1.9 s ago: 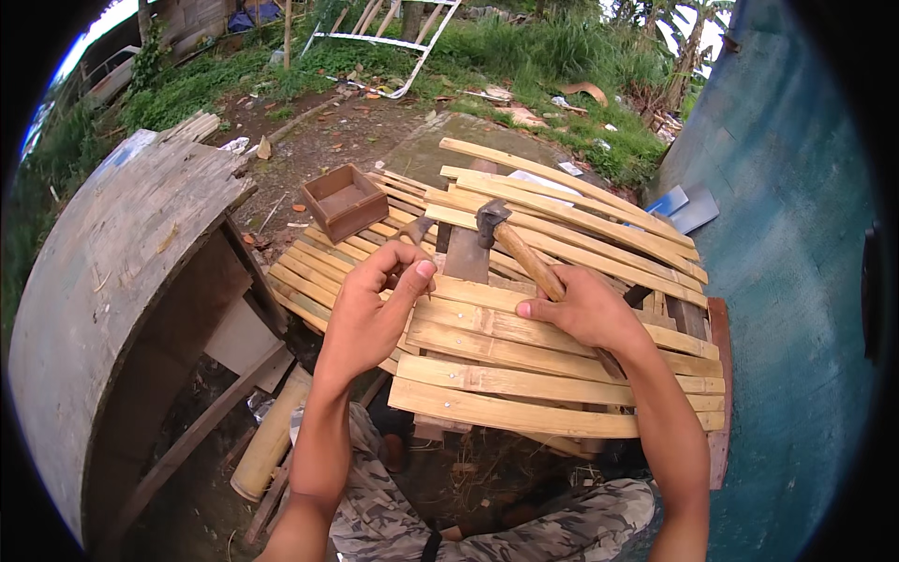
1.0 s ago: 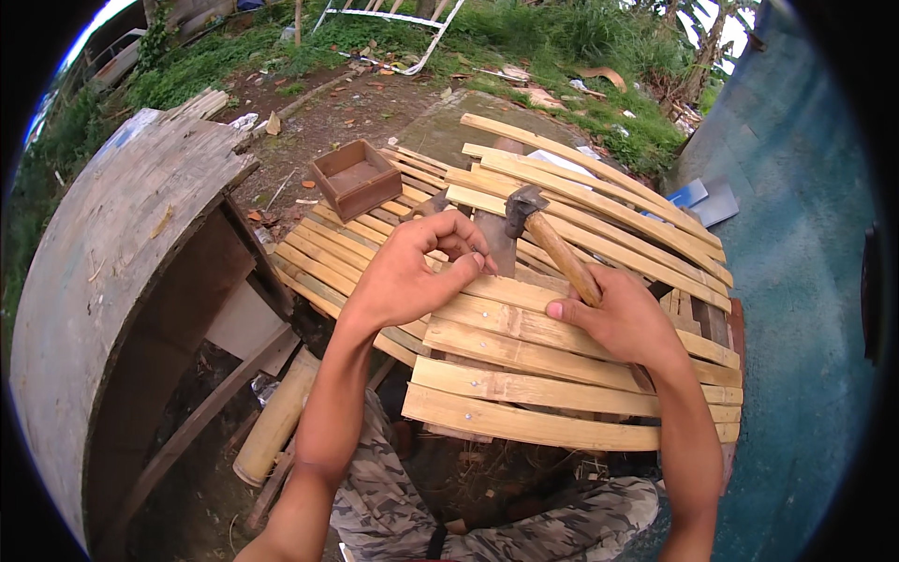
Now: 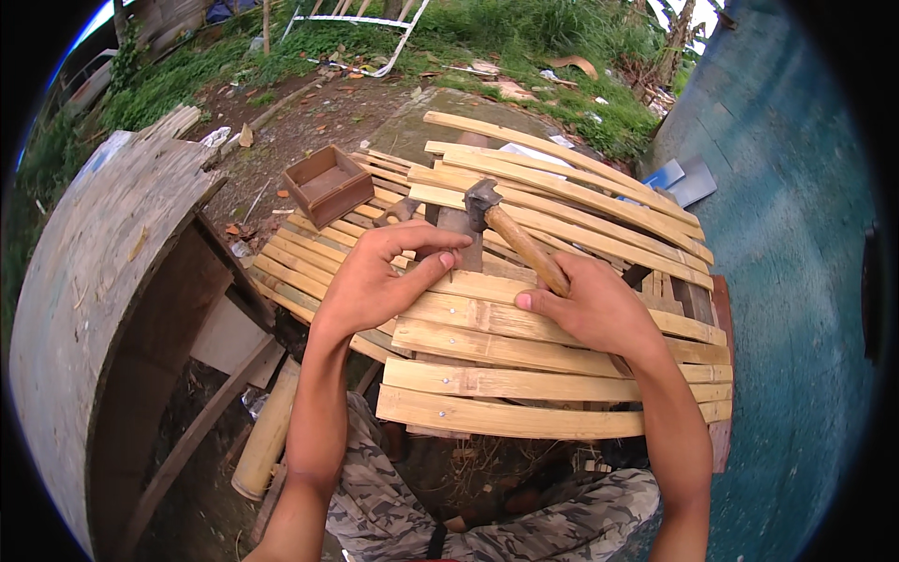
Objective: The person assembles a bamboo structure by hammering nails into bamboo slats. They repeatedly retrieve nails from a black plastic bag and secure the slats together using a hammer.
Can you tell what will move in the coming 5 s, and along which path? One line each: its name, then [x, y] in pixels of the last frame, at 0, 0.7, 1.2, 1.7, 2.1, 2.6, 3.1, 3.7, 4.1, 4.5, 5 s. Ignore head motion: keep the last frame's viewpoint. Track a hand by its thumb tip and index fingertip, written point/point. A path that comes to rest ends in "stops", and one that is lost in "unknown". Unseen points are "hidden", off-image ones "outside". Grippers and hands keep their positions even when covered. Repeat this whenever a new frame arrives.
claw hammer with wooden handle: [525, 247] [523, 246] [526, 247] [603, 206] [562, 270] [551, 273] [551, 264] [541, 272] [565, 244] [556, 243] [534, 290]
small metal nail: [451, 274] [460, 262] [461, 259] [462, 254] [467, 255] [469, 256] [468, 257] [467, 260] [468, 256] [467, 255] [456, 253]
left hand: [449, 263]/[461, 244] [454, 269]/[468, 235] [458, 268]/[465, 217] [459, 263]/[461, 196] [462, 264]/[457, 188] [462, 263]/[452, 190] [461, 264]/[454, 195] [461, 267]/[450, 201] [462, 265]/[451, 200] [460, 264]/[449, 202] [452, 266]/[454, 245]
right hand: [519, 304]/[552, 290] [518, 303]/[549, 289] [518, 296]/[549, 286] [581, 235]/[596, 265] [550, 321]/[575, 321] [552, 317]/[573, 324] [547, 309]/[572, 313] [542, 316]/[570, 319] [551, 298]/[577, 309] [542, 294]/[570, 310] [529, 318]/[549, 329]

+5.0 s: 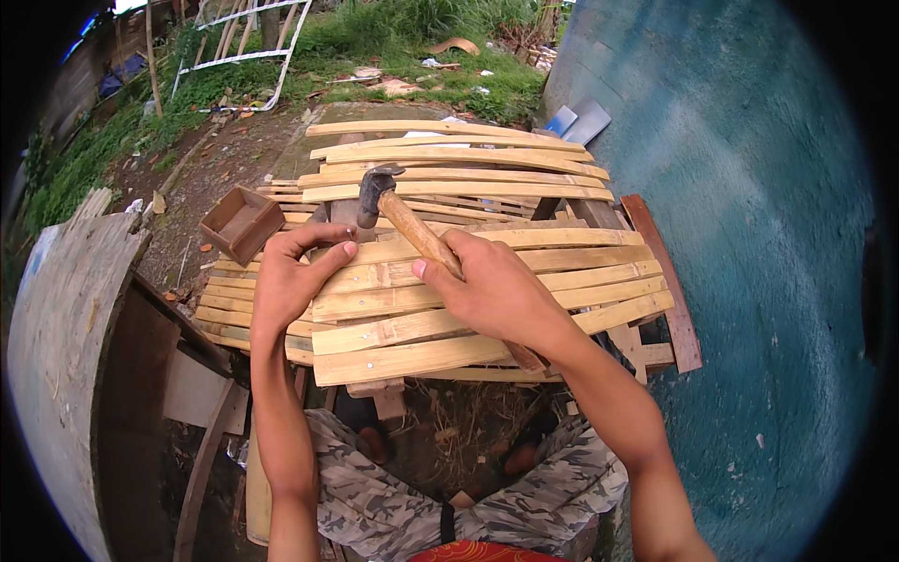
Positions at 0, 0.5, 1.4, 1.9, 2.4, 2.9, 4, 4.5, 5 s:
claw hammer with wooden handle: [423, 242] [415, 234] [419, 202] [412, 218] [426, 188] [419, 184] [416, 230] [441, 165] [414, 215]
right hand: [423, 265]/[451, 273] [429, 265]/[448, 259] [438, 246]/[455, 243] [429, 248]/[448, 240] [441, 235]/[460, 230] [433, 231]/[446, 221] [434, 250]/[451, 239] [445, 212]/[456, 202] [433, 250]/[451, 242]

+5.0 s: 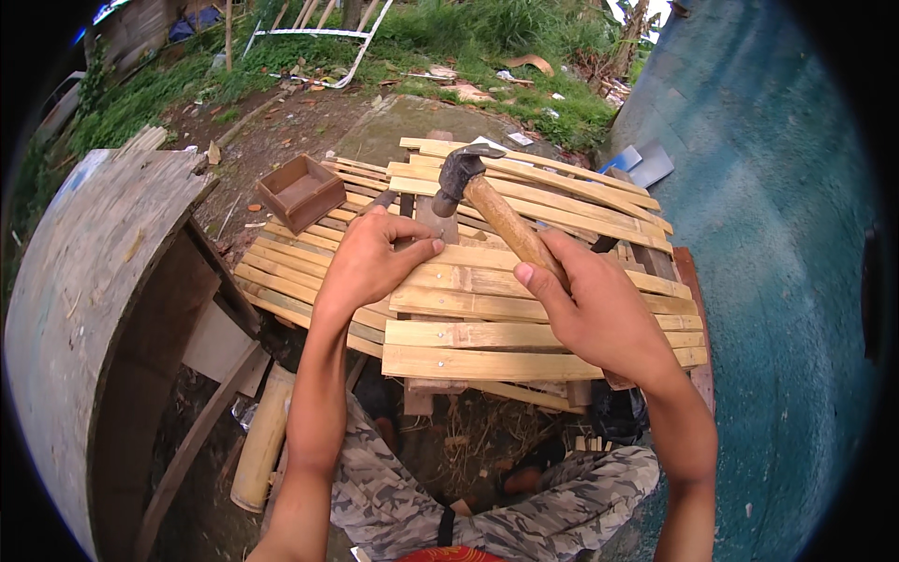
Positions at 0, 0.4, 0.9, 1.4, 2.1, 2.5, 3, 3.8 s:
claw hammer with wooden handle: [510, 228] [518, 215] [508, 245] [529, 228] [500, 242] [504, 240] [511, 245] [518, 224]
left hand: [439, 249]/[430, 237] [439, 246]/[430, 239] [438, 250]/[426, 239] [409, 207]/[388, 241] [413, 222]/[406, 237] [418, 224]/[419, 248] [417, 226]/[418, 246] [415, 224]/[414, 254]

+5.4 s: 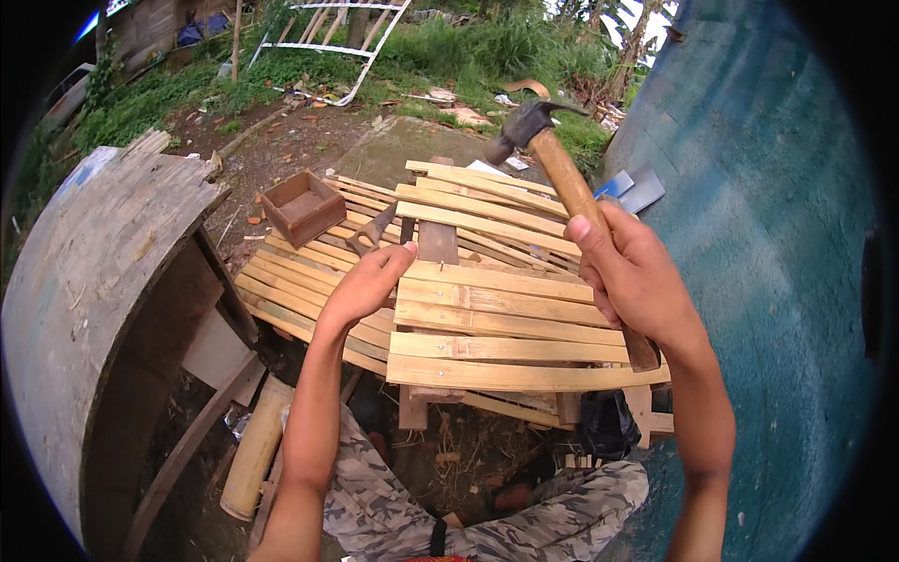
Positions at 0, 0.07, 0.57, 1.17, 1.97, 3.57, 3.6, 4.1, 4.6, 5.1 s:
claw hammer with wooden handle: [573, 197] [593, 182] [609, 171] [497, 275] [513, 244] [497, 284] [500, 284] [505, 302] [526, 289] [529, 314]
right hand: [560, 244]/[565, 266] [582, 213]/[578, 240] [586, 211]/[581, 238] [509, 272]/[533, 279] [514, 263]/[539, 278] [500, 305]/[526, 317] [504, 306]/[530, 318] [509, 321]/[535, 329] [527, 311]/[551, 326] [540, 354]/[561, 360]

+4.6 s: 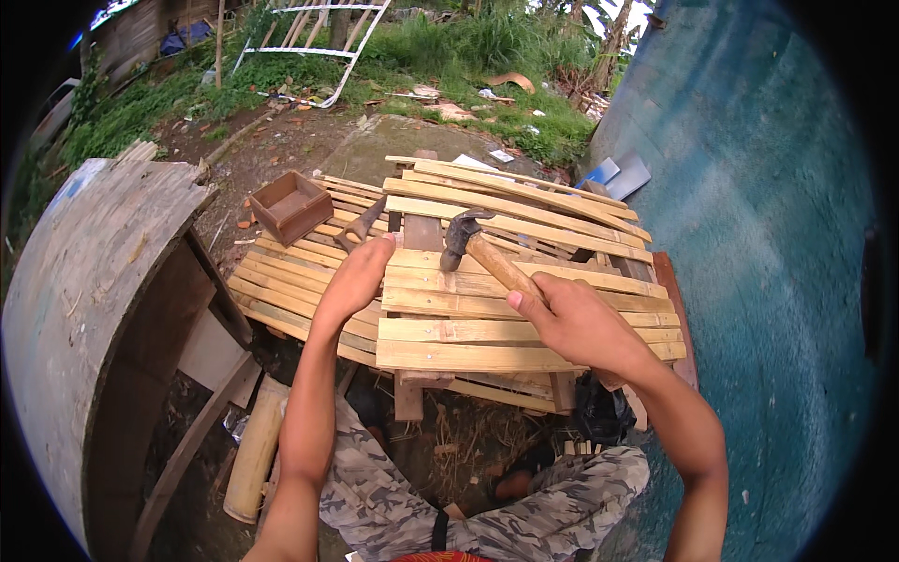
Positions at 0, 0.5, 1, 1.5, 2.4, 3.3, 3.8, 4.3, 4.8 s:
claw hammer with wooden handle: [508, 274] [513, 298] [540, 448] [495, 452] [494, 464] [613, 414] [595, 378] hidden hidden
wooden frame with bamboo slats: [513, 284] [513, 284] [513, 284] [513, 284] [513, 284] [518, 283] [499, 274] [499, 259] [492, 249]
left hand: [389, 235]/[393, 256] [390, 233]/[394, 257] [386, 232]/[370, 217] [494, 329]/[478, 261] [597, 401]/[622, 332] [477, 342]/[467, 308] [489, 328]/[455, 299] [470, 303]/[447, 276] [411, 250]/[410, 236]
right hand: [510, 294]/[537, 309] [525, 336]/[548, 342] [550, 470]/[557, 463] [500, 468]/[508, 465] [496, 479]/[503, 476] [603, 406]/[600, 413] [628, 331]/[621, 322] [624, 305]/[612, 297] [605, 306]/[589, 300]

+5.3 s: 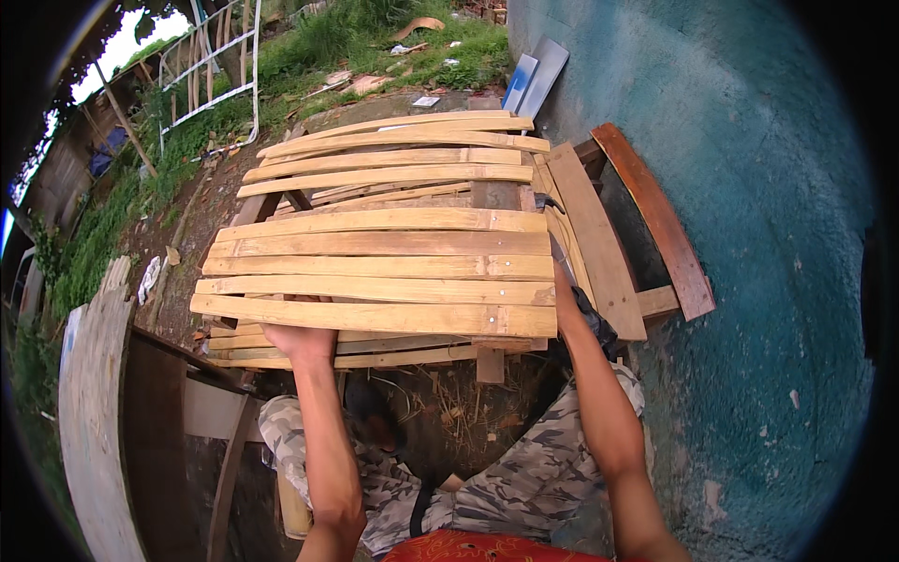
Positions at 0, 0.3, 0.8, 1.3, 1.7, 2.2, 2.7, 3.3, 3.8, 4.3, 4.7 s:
claw hammer with wooden handle: hidden hidden [572, 246] [574, 249] [580, 253] [574, 243] [571, 252] [584, 264] [581, 267] stops
bamboo slat: [384, 174] [384, 174] [384, 174] [385, 176] [384, 193] [349, 137] [301, 93] [368, 184] [374, 193] [375, 196] [379, 203]
left hand: [244, 298]/[274, 260] [298, 269]/[324, 243] [280, 237]/[281, 220] [374, 178]/[366, 175] [376, 188]/[363, 196] [359, 136]/[339, 143] [226, 73]/[237, 78] [311, 175]/[298, 205] [326, 185]/[303, 185] [340, 192]/[326, 194] [345, 201]/[332, 207]
right hand: [519, 268]/[520, 251] [526, 270]/[529, 254] [549, 270]/[552, 254] [553, 268]/[551, 250] [559, 272]/[559, 256] [556, 264]/[555, 252] [556, 263]/[553, 255] [567, 273]/[568, 267] [567, 277]/[566, 270] stops

